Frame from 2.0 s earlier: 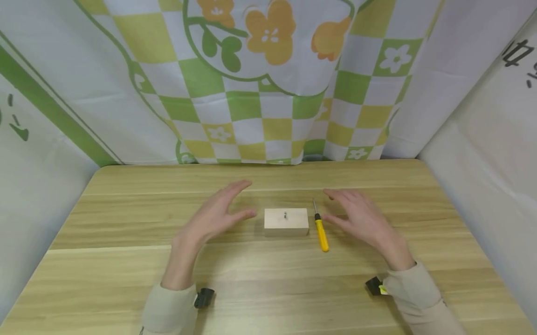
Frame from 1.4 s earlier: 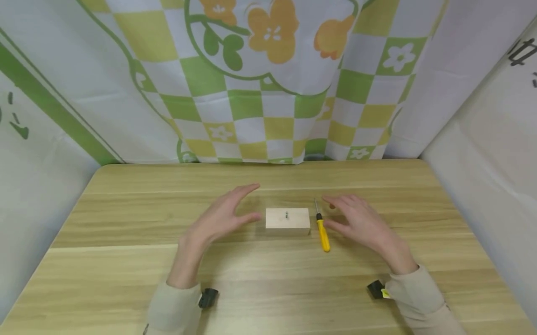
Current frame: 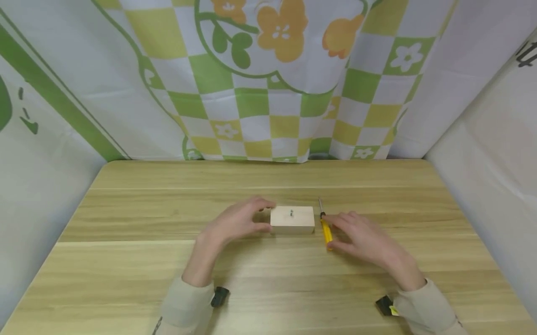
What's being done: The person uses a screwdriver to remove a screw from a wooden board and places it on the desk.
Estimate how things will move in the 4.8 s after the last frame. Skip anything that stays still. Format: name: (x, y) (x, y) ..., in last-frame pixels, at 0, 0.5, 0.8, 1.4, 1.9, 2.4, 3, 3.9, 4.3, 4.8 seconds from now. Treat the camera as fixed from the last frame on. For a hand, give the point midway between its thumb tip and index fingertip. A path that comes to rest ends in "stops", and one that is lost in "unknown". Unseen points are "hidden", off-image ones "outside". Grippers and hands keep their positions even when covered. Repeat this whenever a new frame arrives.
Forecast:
yellow-handled screwdriver: (326, 227) (326, 227) (326, 228) (328, 225) (331, 216) (330, 210) (332, 205) (329, 199) (325, 195) (309, 196)
right hand: (316, 230) (316, 235) (317, 236) (319, 235) (327, 224) (327, 218) (329, 209) (326, 197) (325, 192) (310, 190)

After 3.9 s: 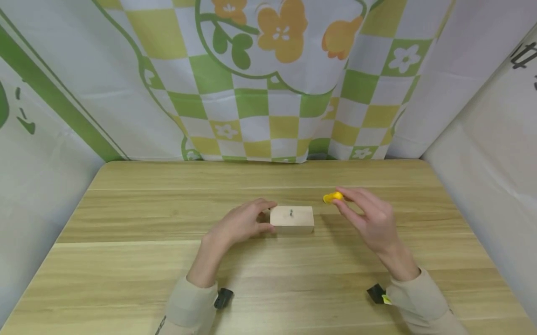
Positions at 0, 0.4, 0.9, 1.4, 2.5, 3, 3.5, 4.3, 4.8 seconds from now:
yellow-handled screwdriver: (329, 198) (325, 195) (310, 196) (301, 198) (292, 193) (292, 193) (294, 192) (295, 196) (299, 193)
right hand: (326, 197) (325, 192) (311, 190) (298, 191) (284, 180) (281, 182) (284, 181) (285, 187) (288, 180)

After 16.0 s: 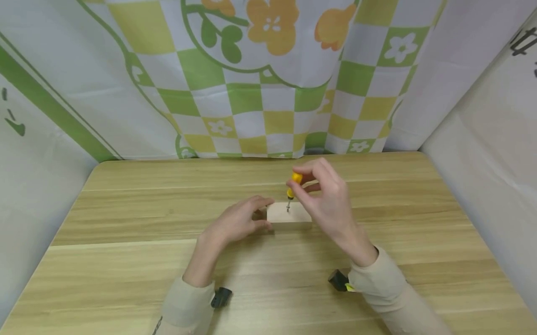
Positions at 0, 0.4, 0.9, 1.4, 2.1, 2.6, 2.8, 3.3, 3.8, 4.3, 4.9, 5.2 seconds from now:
right hand: (284, 178) (282, 178) (282, 177) (284, 177) (282, 177) (278, 177) (280, 175) (280, 174) (278, 176) (285, 175) (290, 176) (295, 175)

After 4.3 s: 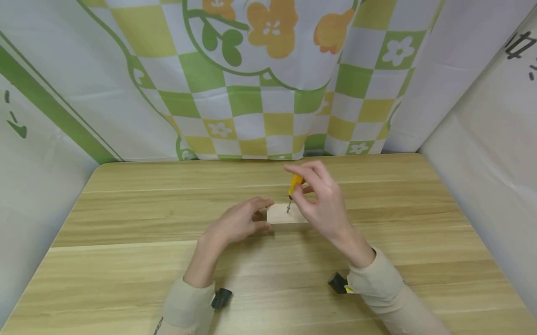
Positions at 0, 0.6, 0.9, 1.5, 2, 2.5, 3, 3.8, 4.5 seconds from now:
yellow-handled screwdriver: (293, 190) (295, 189) (300, 188) (306, 187) (316, 186) (324, 185) (331, 184) (338, 185) (345, 187)
small metal screw: (288, 209) (288, 209) (288, 209) (288, 209) (288, 209) (288, 209) (288, 207) (291, 211) (296, 217)
left hand: (266, 213) (267, 213) (267, 213) (266, 213) (275, 208) (280, 205) (283, 208) (284, 209) (291, 213)
right hand: (285, 176) (290, 177) (295, 176) (303, 176) (313, 176) (323, 179) (331, 181) (339, 189) (345, 193)

